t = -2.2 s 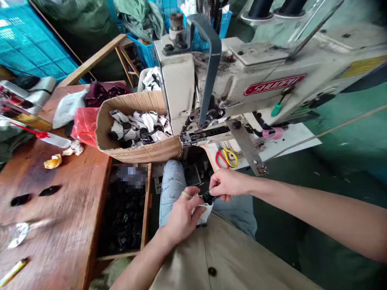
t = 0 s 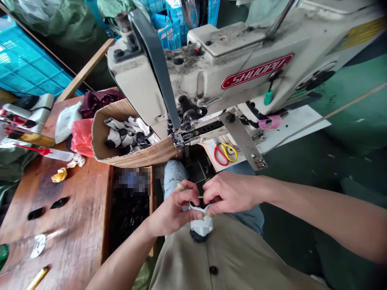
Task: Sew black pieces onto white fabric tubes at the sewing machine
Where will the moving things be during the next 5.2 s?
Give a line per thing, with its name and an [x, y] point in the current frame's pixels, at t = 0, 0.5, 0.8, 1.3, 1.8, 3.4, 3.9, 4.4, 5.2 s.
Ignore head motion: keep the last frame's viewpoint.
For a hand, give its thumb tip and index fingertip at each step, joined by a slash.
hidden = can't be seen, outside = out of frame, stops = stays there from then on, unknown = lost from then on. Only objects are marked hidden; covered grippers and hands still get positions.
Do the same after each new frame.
white fabric tube: [201, 222] [204, 227] [202, 224] [203, 224] [203, 218] [163, 149] [165, 158] [171, 153] [161, 156]
small black piece: [201, 201] [203, 201] [200, 197] [199, 196] [199, 192] hidden hidden hidden hidden
left hand: [207, 217]/[198, 212] [203, 213]/[197, 209] [198, 207]/[195, 203] [198, 203]/[201, 205] [194, 196]/[196, 204] unknown
right hand: [209, 215]/[215, 211] [207, 208]/[211, 204] [205, 202]/[201, 199] [203, 200]/[205, 202] [201, 195]/[206, 200] [175, 144]/[175, 154] [177, 145]/[178, 154] [176, 142]/[179, 155] [174, 144]/[177, 152]

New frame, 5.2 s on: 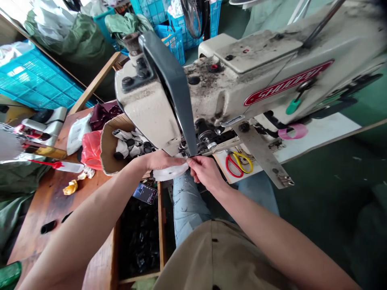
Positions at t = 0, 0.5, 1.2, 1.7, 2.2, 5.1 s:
white fabric tube: [170, 172] [171, 168] [172, 169] [172, 171] [182, 166] [163, 170]
left hand: [185, 162]/[179, 166] [183, 157]/[178, 167] [182, 156]/[181, 163] [185, 161]/[181, 166] [182, 159]/[177, 162] [174, 172]/[175, 173]

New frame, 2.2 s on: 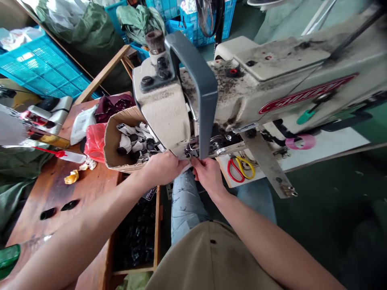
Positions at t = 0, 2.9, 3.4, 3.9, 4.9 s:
white fabric tube: [185, 166] [166, 169] [170, 185] [167, 202] [167, 212]
red and yellow scissors: [239, 168] [239, 168] [239, 168] [239, 168] [207, 208]
left hand: [186, 160]/[180, 162] [177, 171]/[177, 172] [176, 190]/[173, 178] [176, 202]/[175, 188] [174, 212]/[178, 204]

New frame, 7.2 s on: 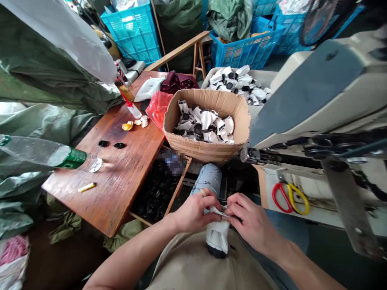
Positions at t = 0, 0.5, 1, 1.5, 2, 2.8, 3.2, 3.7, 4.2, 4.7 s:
white fabric tube: [218, 232] [196, 220] [150, 226] [157, 218] [199, 221] [257, 233] [274, 273] [247, 226] [243, 231] [250, 241]
small black piece: hidden hidden hidden [161, 194] [204, 187] [251, 208] [262, 217] [260, 209] [250, 220] [256, 226]
left hand: [224, 220]/[221, 213] [199, 217]/[200, 213] [148, 215]/[150, 221] [154, 208]/[156, 212] [187, 198]/[187, 199] [243, 224]/[253, 226] [261, 247]/[255, 244] [247, 216]/[247, 220] [242, 224]/[245, 225] [248, 230]/[250, 235]
right hand: [227, 210]/[230, 217] [203, 209]/[207, 216] [163, 197]/[158, 190] [163, 195]/[161, 189] [206, 191]/[203, 182] [255, 204]/[252, 195] [272, 211]/[269, 215] [273, 212]/[258, 201] [269, 219]/[262, 218] [265, 226]/[263, 231]

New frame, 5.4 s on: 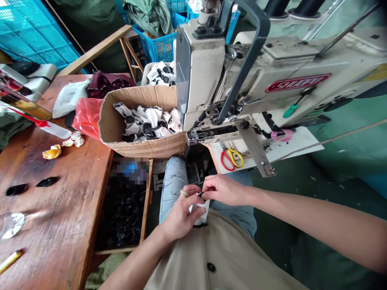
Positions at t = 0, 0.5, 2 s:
white fabric tube: [201, 211] [205, 212] [217, 236]
small black piece: [201, 194] [205, 198] [216, 205]
left hand: [204, 208]/[205, 208] [207, 206]/[205, 207] [216, 220]/[214, 214]
right hand: [202, 198]/[205, 198] [211, 198]/[211, 205] [221, 212]/[221, 212]

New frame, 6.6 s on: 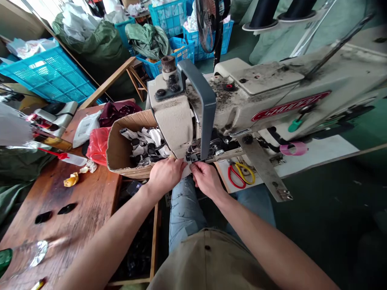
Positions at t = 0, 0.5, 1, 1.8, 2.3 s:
white fabric tube: [186, 171] [174, 176] [181, 175] [179, 171] [175, 172]

